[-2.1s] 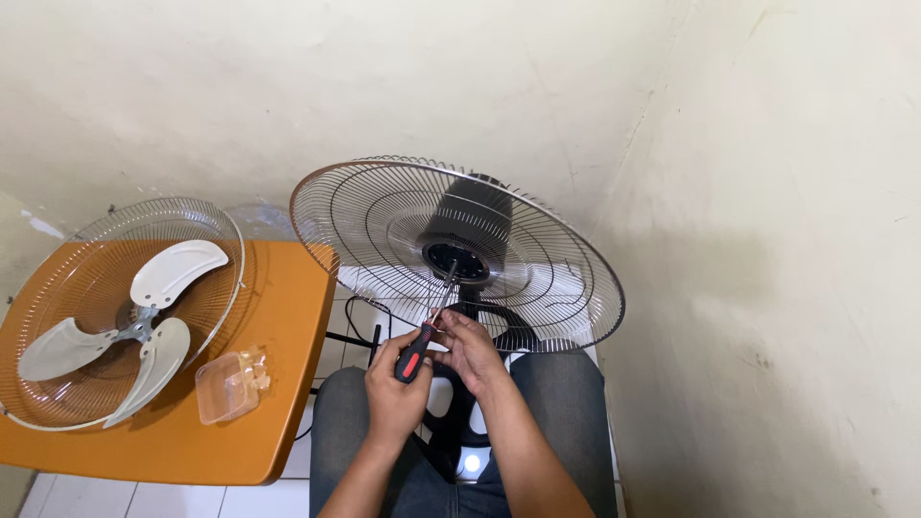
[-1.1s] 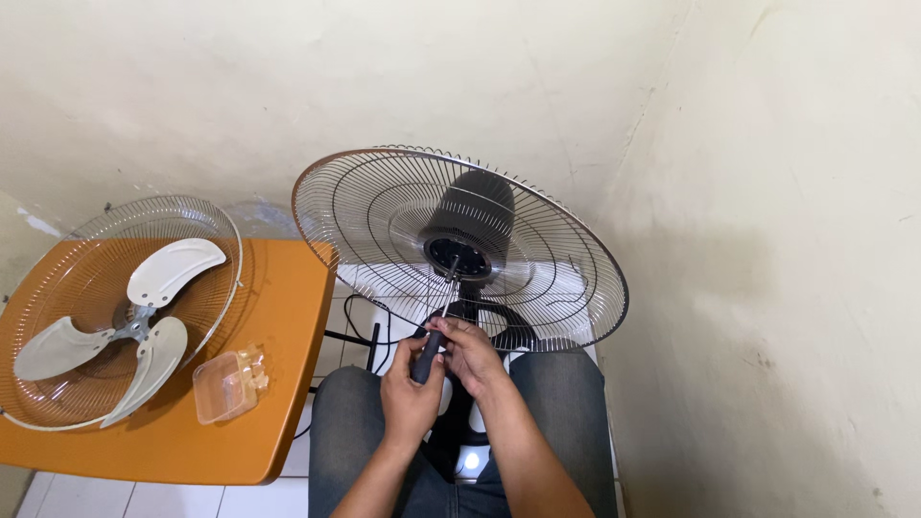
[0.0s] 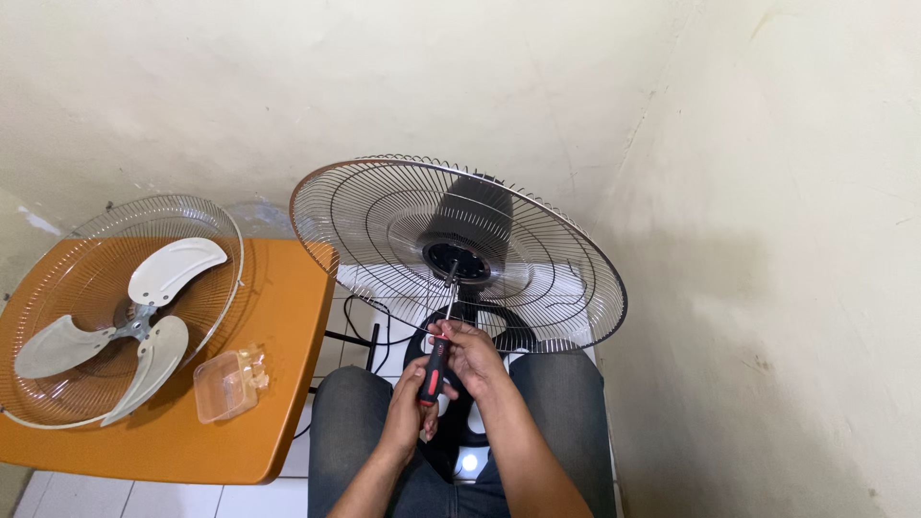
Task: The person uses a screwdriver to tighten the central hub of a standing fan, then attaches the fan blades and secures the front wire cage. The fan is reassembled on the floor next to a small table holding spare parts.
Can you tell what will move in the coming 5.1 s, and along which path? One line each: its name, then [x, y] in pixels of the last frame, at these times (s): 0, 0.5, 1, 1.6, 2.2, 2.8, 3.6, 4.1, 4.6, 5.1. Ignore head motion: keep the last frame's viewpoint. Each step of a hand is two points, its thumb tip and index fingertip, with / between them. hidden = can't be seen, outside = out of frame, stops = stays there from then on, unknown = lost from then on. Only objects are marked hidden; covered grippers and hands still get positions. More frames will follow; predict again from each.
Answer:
red and black screwdriver: [439, 350] [438, 350] [431, 347] [440, 358] [442, 357] [431, 346] [446, 356] [434, 352] [426, 363] [360, 388]
left hand: [420, 369]/[440, 360] [448, 376]/[432, 356] [415, 363]/[427, 361] [427, 370]/[443, 365] [442, 366]/[441, 366] [442, 368]/[430, 366] [459, 388]/[447, 361] [437, 361]/[436, 353] [422, 380]/[425, 371] [358, 404]/[363, 399]
right hand: [446, 323]/[438, 323] [436, 331]/[435, 331] [443, 332]/[434, 330] [444, 342]/[434, 327] [438, 343]/[435, 317] [441, 341]/[438, 327] [450, 339]/[443, 332] [454, 335]/[439, 319] [462, 316]/[454, 289] [440, 324]/[431, 307]

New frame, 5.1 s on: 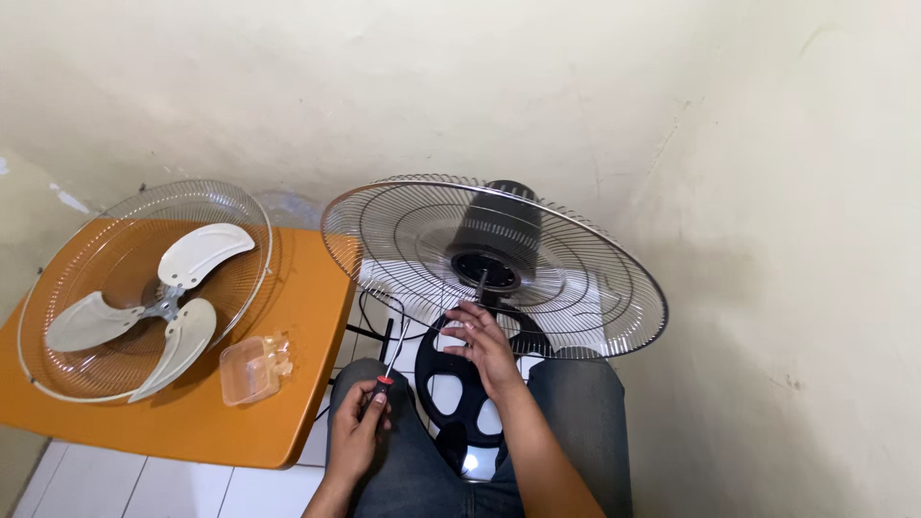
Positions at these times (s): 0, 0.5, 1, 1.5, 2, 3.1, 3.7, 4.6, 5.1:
red and black screwdriver: [384, 380] [297, 380] [211, 420] [231, 431] [243, 421] stops
three-blade metal fan propeller: [164, 305] [164, 305] [164, 305] [164, 305] [164, 305] [164, 305] [179, 298] [150, 284] [202, 313]
left hand: [382, 396]/[387, 391] [305, 395]/[298, 385] [231, 431]/[225, 429] [254, 430]/[247, 432] [266, 413]/[249, 417] [171, 367]/[167, 362] [198, 322]/[182, 330] [189, 321]/[179, 326] [249, 374]/[215, 367]
right hand: [469, 322]/[460, 304] [390, 364]/[382, 350] [307, 407]/[302, 361] [294, 425]/[311, 348] [291, 434]/[310, 352] [317, 374]/[325, 328] [313, 350]/[326, 315] [249, 340]/[260, 297] [246, 349]/[245, 316]

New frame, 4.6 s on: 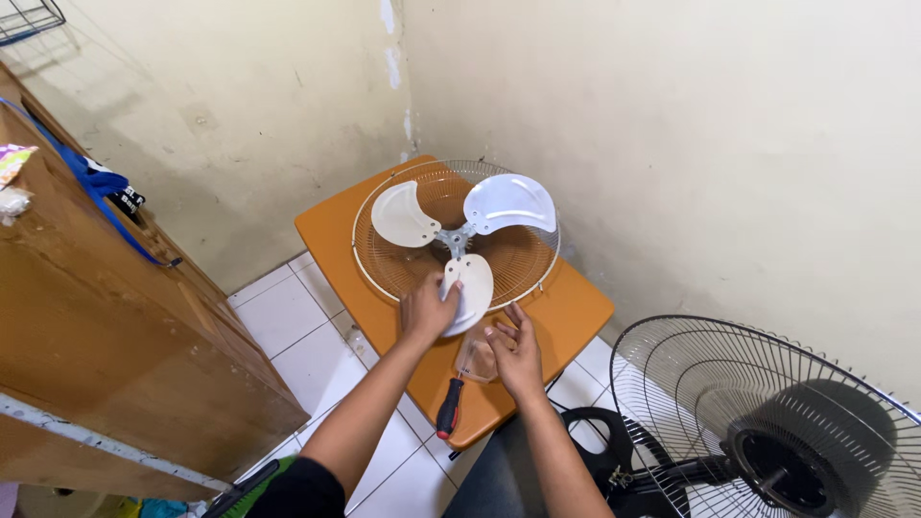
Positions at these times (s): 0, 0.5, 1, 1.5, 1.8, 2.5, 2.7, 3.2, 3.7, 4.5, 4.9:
three-blade metal fan propeller: [455, 239] [486, 292] [582, 385] [726, 487] [726, 479] [731, 470] [732, 469] [750, 479] [752, 490] stops
black standing fan with rear wire cage: [784, 469] [784, 469] [784, 469] [784, 469] [784, 469] [784, 469] [784, 469] [793, 471] [806, 481] [811, 488] [811, 488]
left hand: [458, 283]/[444, 279] [484, 363]/[467, 338] [557, 434]/[548, 399] [689, 490]/[701, 475] [697, 475]/[701, 476] [701, 464]/[711, 455] [704, 465]/[714, 458] [732, 481]/[739, 470] [742, 484]/[739, 476] [756, 496]/[768, 485] [776, 514]/[800, 493]
right hand: [487, 330]/[512, 302] [490, 341]/[501, 313] [574, 402]/[582, 375] [699, 493]/[709, 471] [720, 495]/[719, 475] [718, 477]/[733, 457] [719, 475]/[732, 454] [732, 482]/[743, 463] outside [749, 515]/outside [723, 514]/[739, 517]

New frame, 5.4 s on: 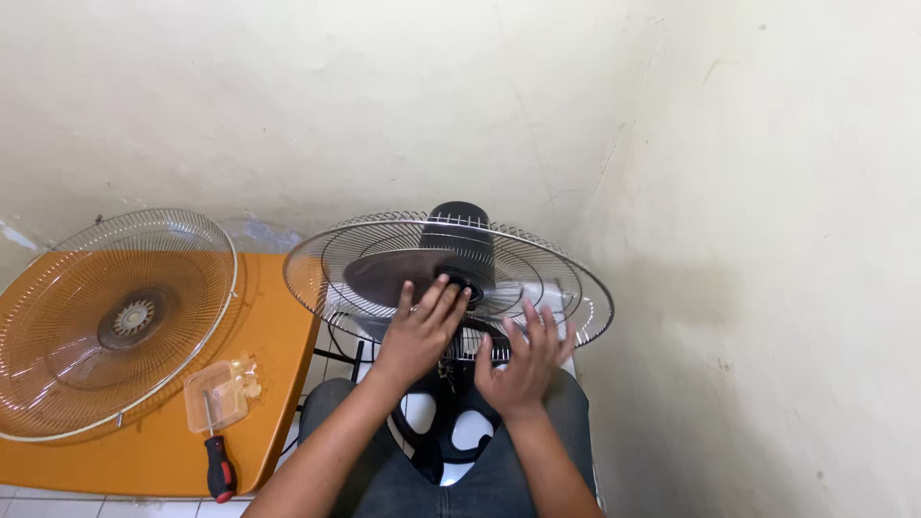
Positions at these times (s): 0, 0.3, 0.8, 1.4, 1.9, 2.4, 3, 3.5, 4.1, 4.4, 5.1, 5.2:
three-blade metal fan propeller: [458, 299] [447, 309] [447, 309] [453, 311] [451, 310] [452, 315] [440, 324] [449, 315] stops
left hand: [447, 322]/[465, 290] [421, 353]/[453, 343] [370, 238]/[359, 197] [376, 217]/[391, 219] [380, 217]/[390, 223] [379, 218]/[391, 223] [384, 223]/[394, 228] [383, 222]/[393, 227] [382, 221]/[392, 226] [383, 215]/[390, 219] [378, 203]/[378, 213] [379, 203]/[376, 213]
right hand: [486, 341]/[509, 325] [462, 440]/[467, 392] [426, 370]/[432, 345] [447, 351]/[457, 325] [466, 349]/[499, 309] [473, 350]/[500, 310] [464, 330]/[483, 296] [429, 441]/[440, 412] [567, 270]/[599, 232] [557, 213]/[548, 219] [547, 223]/[544, 232] [548, 223]/[545, 229]

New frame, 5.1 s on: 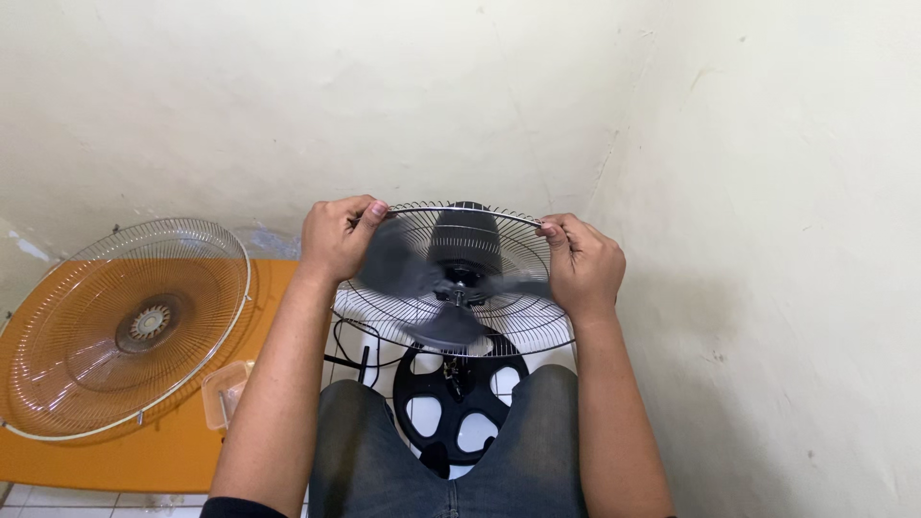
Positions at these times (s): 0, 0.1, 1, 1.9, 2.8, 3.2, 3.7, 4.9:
right hand: [543, 216]/[542, 227] [545, 216]/[542, 224] [551, 200]/[545, 207] [554, 206]/[552, 214] [510, 247]/[564, 219] [506, 243]/[579, 223] [530, 374]/[581, 337] [546, 192]/[540, 211]

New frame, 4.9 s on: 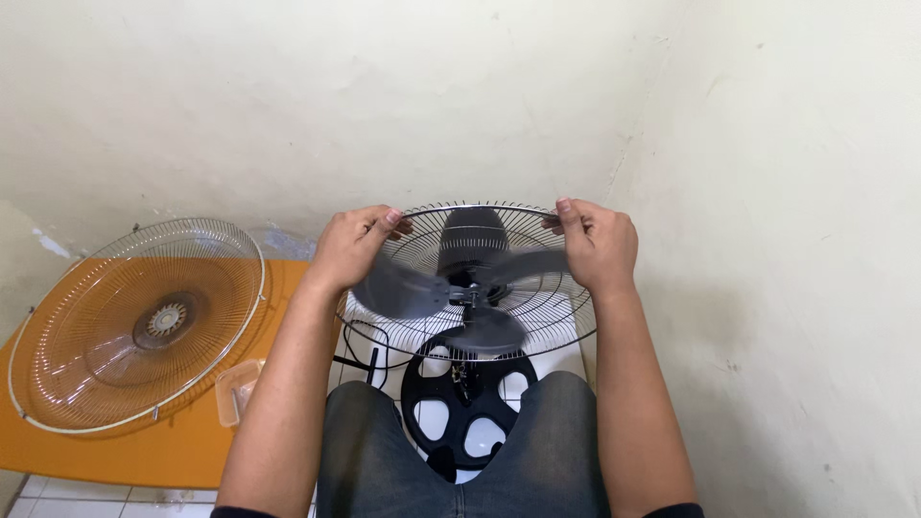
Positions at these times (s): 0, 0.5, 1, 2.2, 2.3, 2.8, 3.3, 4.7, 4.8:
left hand: [400, 213]/[403, 226] [399, 213]/[410, 223] [401, 212]/[402, 212] [395, 209]/[396, 215] [394, 208]/[395, 215] [398, 212]/[389, 216] [391, 217]/[388, 217] [386, 217]/[383, 222] [387, 217]/[381, 222]
right hand: [558, 197]/[552, 216] [566, 183]/[558, 218] [562, 205]/[563, 223] [577, 221]/[577, 238] [578, 223]/[578, 236] [581, 226]/[580, 238] [580, 227]/[579, 238] [559, 269]/[610, 249] [528, 298]/[572, 275]

